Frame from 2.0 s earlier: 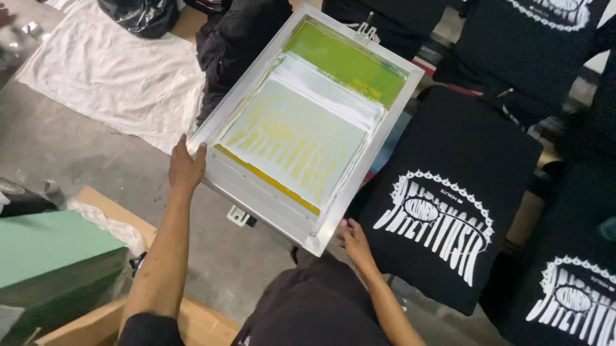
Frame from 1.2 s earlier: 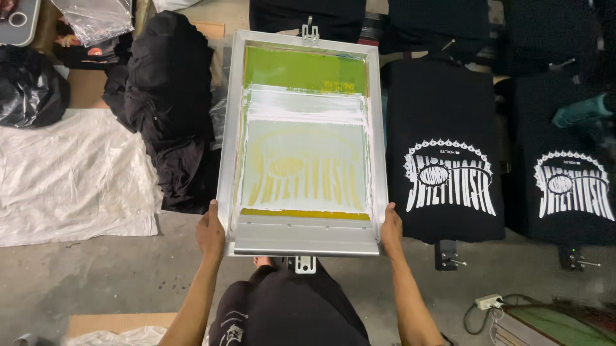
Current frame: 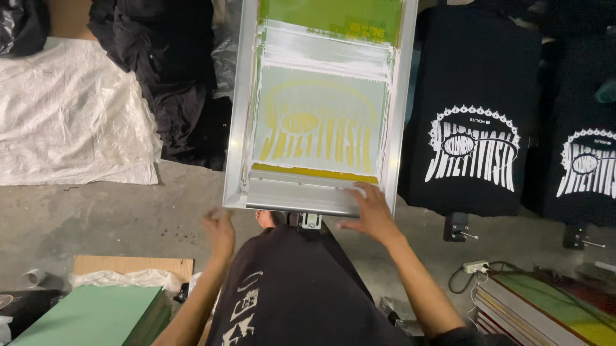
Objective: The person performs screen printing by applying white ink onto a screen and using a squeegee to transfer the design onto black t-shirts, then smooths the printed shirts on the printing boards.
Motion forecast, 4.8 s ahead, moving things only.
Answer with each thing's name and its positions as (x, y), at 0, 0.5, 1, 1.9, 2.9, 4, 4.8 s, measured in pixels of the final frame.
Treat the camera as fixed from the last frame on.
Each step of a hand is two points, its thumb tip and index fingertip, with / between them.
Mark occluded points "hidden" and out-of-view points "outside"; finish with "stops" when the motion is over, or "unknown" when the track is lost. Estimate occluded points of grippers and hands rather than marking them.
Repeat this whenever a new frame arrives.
aluminum printing screen with green stencil: (321, 92) (319, 88) (314, 81) (321, 92) stops
metal squeegee with yellow blade: (310, 191) (323, 174) (331, 61) (312, 189) (314, 189) (316, 193) (309, 203)
left hand: (227, 214)/(213, 215) (318, 226)/(306, 220) (315, 230)/(315, 235) (315, 231)/(309, 224) (254, 204)/(260, 187) (258, 210)/(265, 191) (258, 225)/(258, 203)
right hand: (340, 233)/(344, 196) (344, 194)/(328, 172) (354, 76)/(338, 60) (345, 219)/(326, 196) (375, 221)/(359, 195) (374, 220)/(361, 194) (361, 219)/(353, 204)

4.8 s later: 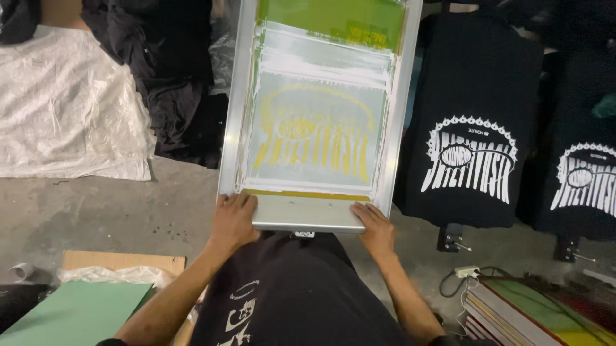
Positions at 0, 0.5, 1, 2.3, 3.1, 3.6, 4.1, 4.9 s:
metal squeegee with yellow blade: (307, 211) (309, 196) (336, 74) (313, 184) (333, 89) (310, 203) (311, 198) (333, 93)
left hand: (254, 233)/(254, 211) (258, 215)/(260, 192) (279, 78)/(281, 59) (263, 203)/(264, 181) (282, 92)/(279, 78) (257, 221)/(261, 201) (257, 216)/(257, 194) (277, 96)/(272, 84)
right hand: (359, 229)/(352, 214) (361, 207)/(357, 195) (387, 97)/(388, 84) (366, 200)/(361, 184) (388, 113)/(382, 97) (363, 234)/(356, 208) (370, 231)/(358, 206) (390, 119)/(386, 106)

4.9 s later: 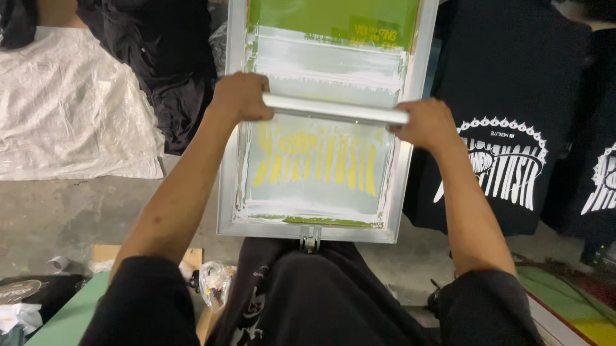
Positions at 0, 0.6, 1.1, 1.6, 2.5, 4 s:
metal squeegee with yellow blade: (333, 111) (321, 202) (320, 157) (315, 200) (331, 136) (311, 228)
left hand: (271, 119)/(266, 104) (265, 219)/(262, 200) (269, 179)/(265, 156) (255, 222)/(256, 198) (269, 143)/(266, 126) (261, 250)/(253, 226)
right hand: (398, 136)/(393, 120) (381, 224)/(371, 204) (375, 173)/(374, 159) (379, 229)/(367, 206) (391, 158)/(388, 140) (371, 255)/(363, 235)

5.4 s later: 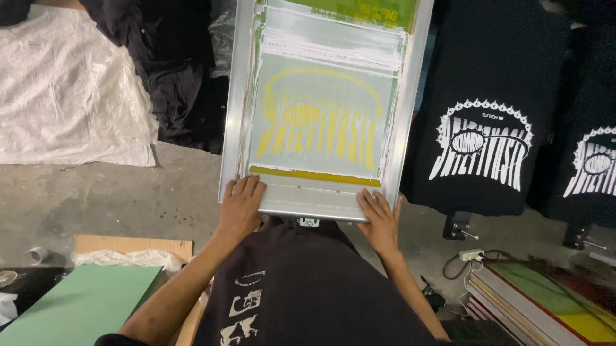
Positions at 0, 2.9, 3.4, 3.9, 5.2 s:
aluminum printing screen with green stencil: (325, 82) (365, 302) (419, 262) (432, 149) outside
metal squeegee with yellow blade: (313, 196) (215, 285) (254, 263) (253, 179) outside
left hand: (254, 222)/(263, 192) (278, 216)/(283, 202) (310, 169)/(312, 160) (329, 84)/(326, 95) outside

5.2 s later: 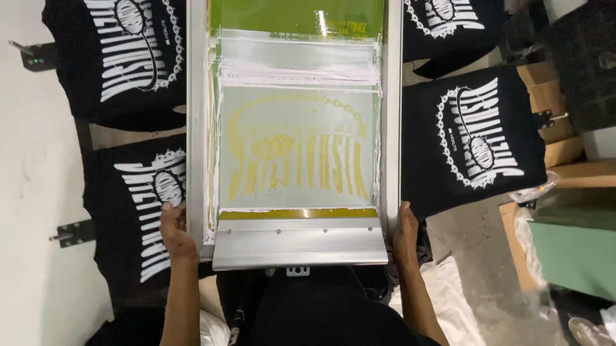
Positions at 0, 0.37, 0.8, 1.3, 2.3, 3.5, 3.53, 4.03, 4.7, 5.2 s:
aluminum printing screen with green stencil: (295, 111) (257, 161) (267, 192) (241, 206) (192, 211) (208, 205) (207, 205) (198, 203) (206, 200) (204, 197)
metal squeegee with yellow blade: (300, 240) (205, 292) (179, 308) (116, 274) (63, 248) (83, 241) (81, 240) (71, 234) (82, 234) (73, 238)
left hand: (166, 207)/(194, 207) (87, 216)/(127, 218) (96, 199)/(131, 205) (81, 147)/(109, 164) (63, 130)/(85, 149) (94, 138)/(109, 146) (94, 139)/(109, 146) (90, 135)/(102, 146) (76, 144)/(84, 132) outside
right hand: (407, 203)/(390, 203) (324, 291)/(314, 280) outside/(271, 336) outside/(195, 336) (117, 343)/(92, 345) (118, 325)/(136, 317) (116, 324)/(134, 316) (100, 316)/(114, 304) (114, 321)/(133, 324) outside

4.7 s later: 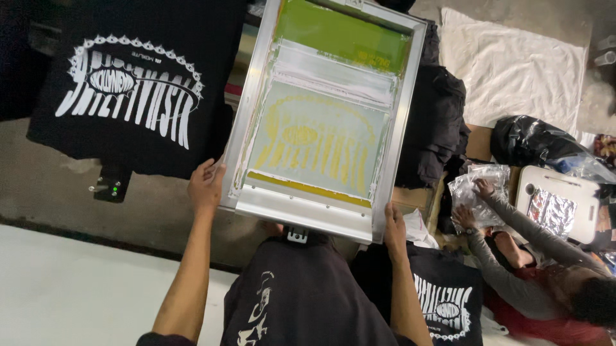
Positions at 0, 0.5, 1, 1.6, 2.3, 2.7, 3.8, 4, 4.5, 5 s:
left hand: (226, 172)/(213, 169) (333, 244)/(333, 227) (435, 274)/(439, 260) (454, 188)/(441, 175) (464, 34)/(442, 29) outside outside outside outside outside
right hand: (388, 208)/(390, 211) (372, 293)/(366, 305) (399, 306)/(392, 313) (512, 171)/(511, 159) (480, 58)/(470, 53) outside outside outside outside outside

